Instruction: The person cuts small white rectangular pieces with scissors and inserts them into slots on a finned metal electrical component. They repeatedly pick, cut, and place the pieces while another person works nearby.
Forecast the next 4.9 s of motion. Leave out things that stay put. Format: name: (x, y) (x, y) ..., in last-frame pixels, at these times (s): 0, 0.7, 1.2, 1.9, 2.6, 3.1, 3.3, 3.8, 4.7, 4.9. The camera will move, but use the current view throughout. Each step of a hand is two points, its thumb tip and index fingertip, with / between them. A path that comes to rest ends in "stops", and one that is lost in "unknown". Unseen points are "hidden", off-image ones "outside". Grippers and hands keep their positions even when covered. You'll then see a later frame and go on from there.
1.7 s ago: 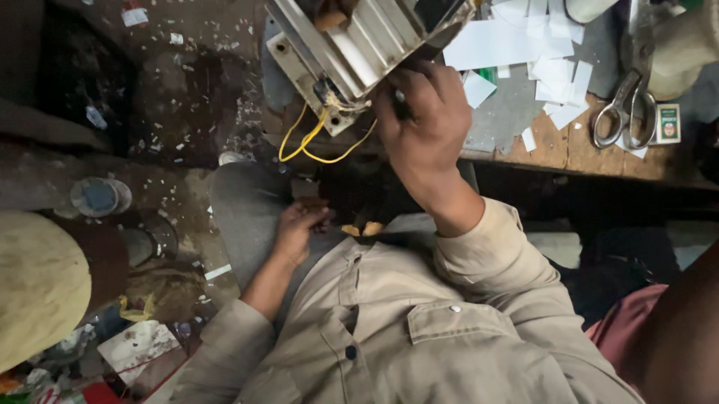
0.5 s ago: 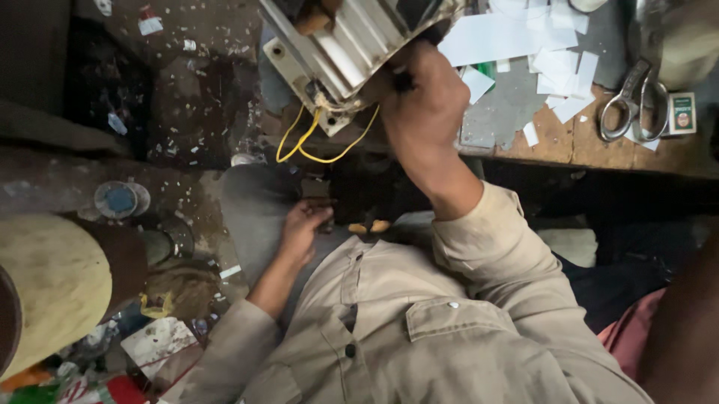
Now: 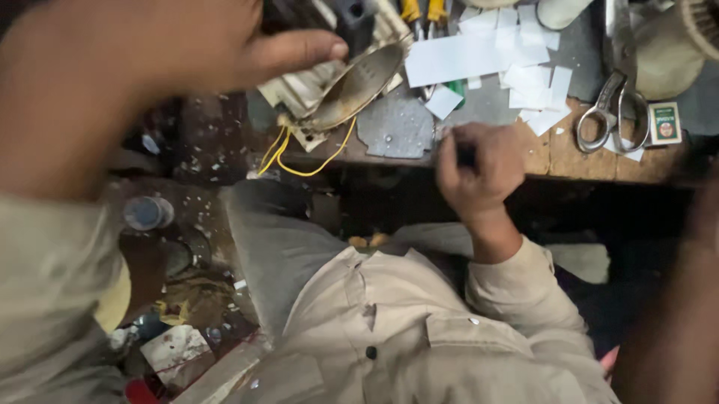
finned metal motor housing: (331, 62) (271, 77) (311, 73) (279, 66) (292, 69) stops
small white insulation piece: (547, 118) (547, 118) (547, 118) (547, 118) (544, 164) (433, 222) (415, 213) (380, 216) (365, 206) (358, 213)
left hand: (292, 65)/(237, 35) outside outside (203, 127)/(185, 62) (290, 221)/(263, 201) (378, 228)/(379, 209) (344, 224)/(347, 211) (308, 214)/(308, 210) (353, 217)/(349, 205) (349, 218)/(347, 210)
right hand: (442, 124)/(454, 128) (435, 125)/(445, 129) (439, 129)/(450, 132) (564, 158)/(583, 145) outside outside outside outside (366, 217)/(383, 216) (360, 222)/(376, 217)

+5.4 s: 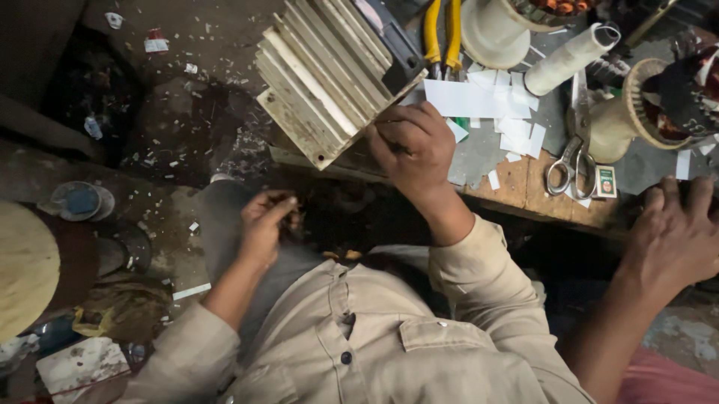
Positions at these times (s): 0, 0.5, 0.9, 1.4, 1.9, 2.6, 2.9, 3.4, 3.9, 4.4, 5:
small white insulation piece: (515, 141) (515, 141) (515, 141) (515, 141) (515, 141) (515, 141) (515, 141) (508, 145) (366, 237) (338, 237) (347, 241)
left hand: (293, 200)/(290, 192) (290, 210)/(286, 196) (289, 213)/(284, 198) (288, 214)/(283, 198) (285, 214)/(281, 200) (286, 213)/(283, 202) (284, 214)/(278, 208) (283, 218)/(283, 216) (308, 245)/(314, 239) (255, 242)/(255, 233) (326, 254)/(324, 240)
right hand: (373, 138)/(384, 141) (382, 113)/(396, 118) (359, 139)/(369, 127) (375, 143)/(386, 128) (360, 134)/(373, 123) (368, 127)/(386, 126) (416, 148)/(433, 149) (495, 147)/(509, 142) outside/(712, 150) outside/(692, 178) (340, 243)/(346, 233)

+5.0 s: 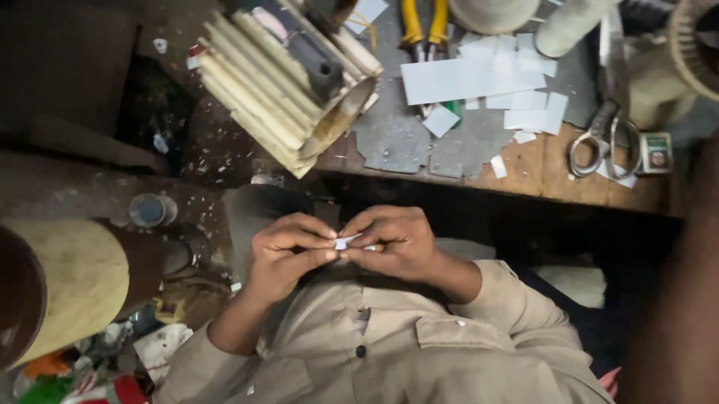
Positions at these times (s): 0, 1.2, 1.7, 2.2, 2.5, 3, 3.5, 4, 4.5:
small white insulation piece: (554, 113) (554, 113) (554, 113) (554, 113) (554, 113) (554, 113) (554, 113) (600, 103) (356, 221)
left hand: (336, 251)/(332, 238) (310, 203)/(324, 198) (310, 205)/(323, 198) (309, 205)/(325, 198) (310, 206)/(321, 199) (306, 207)/(319, 202) (305, 208)/(319, 205) (324, 214)/(328, 212) (328, 226)/(329, 214)
right hand: (345, 241)/(351, 230) (355, 123)/(364, 114) (347, 126)/(355, 122) (351, 123)/(352, 110) (354, 117)/(354, 101) (380, 124)/(391, 123) (550, 142)/(561, 110) (591, 127)/(600, 121) (389, 233)/(388, 217)

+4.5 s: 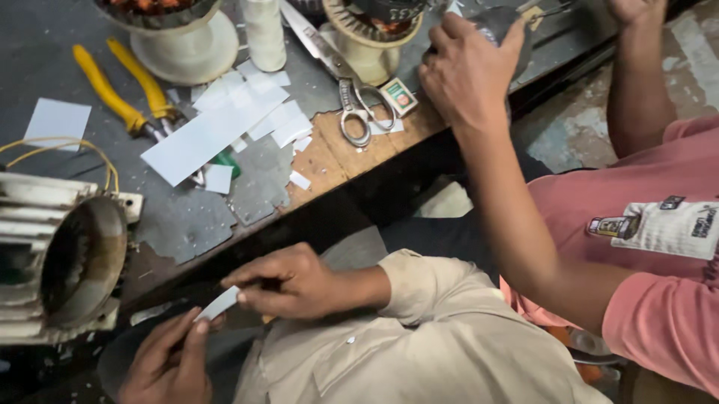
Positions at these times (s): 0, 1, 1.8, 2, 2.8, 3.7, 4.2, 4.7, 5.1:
finned metal motor housing: (56, 258) (56, 258) (56, 258) (56, 258) outside outside outside outside outside
small white insulation piece: (219, 304) (214, 325) (183, 278) (157, 227) (125, 274) hidden hidden (101, 278) hidden
left hand: (204, 325)/(198, 314) (199, 339)/(195, 319) (94, 346)/(64, 350) (19, 233)/outside (3, 369)/outside (42, 376)/outside (35, 370)/outside (34, 367)/outside (26, 362)/outside
right hand: (253, 294)/(242, 280) (227, 338)/(227, 324) (194, 286)/(208, 275) (183, 240)/(198, 235) (143, 270)/(156, 264) (93, 276)/(116, 269) (102, 289)/(94, 277) (112, 288)/(103, 268) (101, 286)/(96, 268)

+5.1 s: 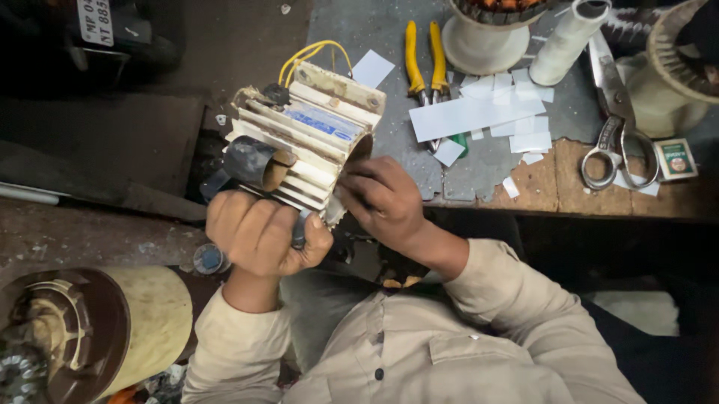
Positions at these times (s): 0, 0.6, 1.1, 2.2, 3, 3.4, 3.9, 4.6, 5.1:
finned metal motor housing: (301, 144) (300, 144) (310, 127) (313, 90) (313, 90) (313, 90) (306, 147) (297, 151) (294, 155)
small white insulation piece: hidden hidden hidden (429, 163) (405, 177) (398, 160) (380, 175) (358, 193) hidden
left hand: (311, 206)/(288, 212) (314, 205)/(290, 211) (357, 192)/(360, 180) (388, 176)/(407, 145) (371, 190)/(365, 182) (337, 140)/(283, 82) (288, 164)/(251, 130) (286, 171)/(252, 141) (284, 176)/(249, 146)
right hand: (345, 189)/(354, 176) (350, 178)/(362, 171) (467, 162)/(482, 152) (473, 163)/(466, 157) (410, 194)/(424, 183) (398, 176)/(415, 179) (346, 190)/(363, 194) (351, 198)/(360, 191) (350, 196)/(356, 184)

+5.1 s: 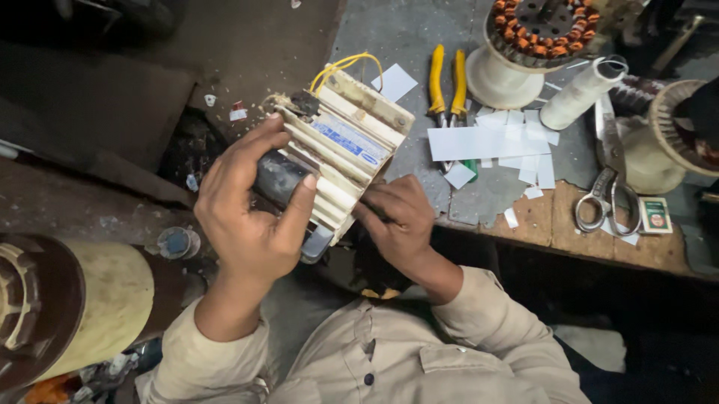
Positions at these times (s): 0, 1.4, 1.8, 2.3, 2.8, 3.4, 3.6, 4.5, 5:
finned metal motor housing: (331, 157) (370, 155) (370, 155) (370, 155) (370, 155) (370, 155) (370, 155) (366, 151) (363, 156)
small white insulation piece: hidden hidden (536, 191) (476, 216) (501, 199) (445, 206) (440, 205) hidden hidden
left hand: (309, 175)/(280, 139) (336, 211)/(322, 195) (364, 216)/(357, 187) (424, 237)/(437, 218) (438, 233)/(440, 198) (432, 223)/(429, 210) (434, 218)/(431, 205) (386, 206)/(381, 143) (388, 207)/(379, 143)
right hand: (355, 203)/(364, 193) (518, 198)/(531, 173) (523, 205)/(532, 183) (480, 233)/(483, 224) (508, 204)/(521, 199) (449, 219)/(459, 216) (438, 217)/(452, 214) (387, 201)/(400, 200) (387, 212)/(395, 203)

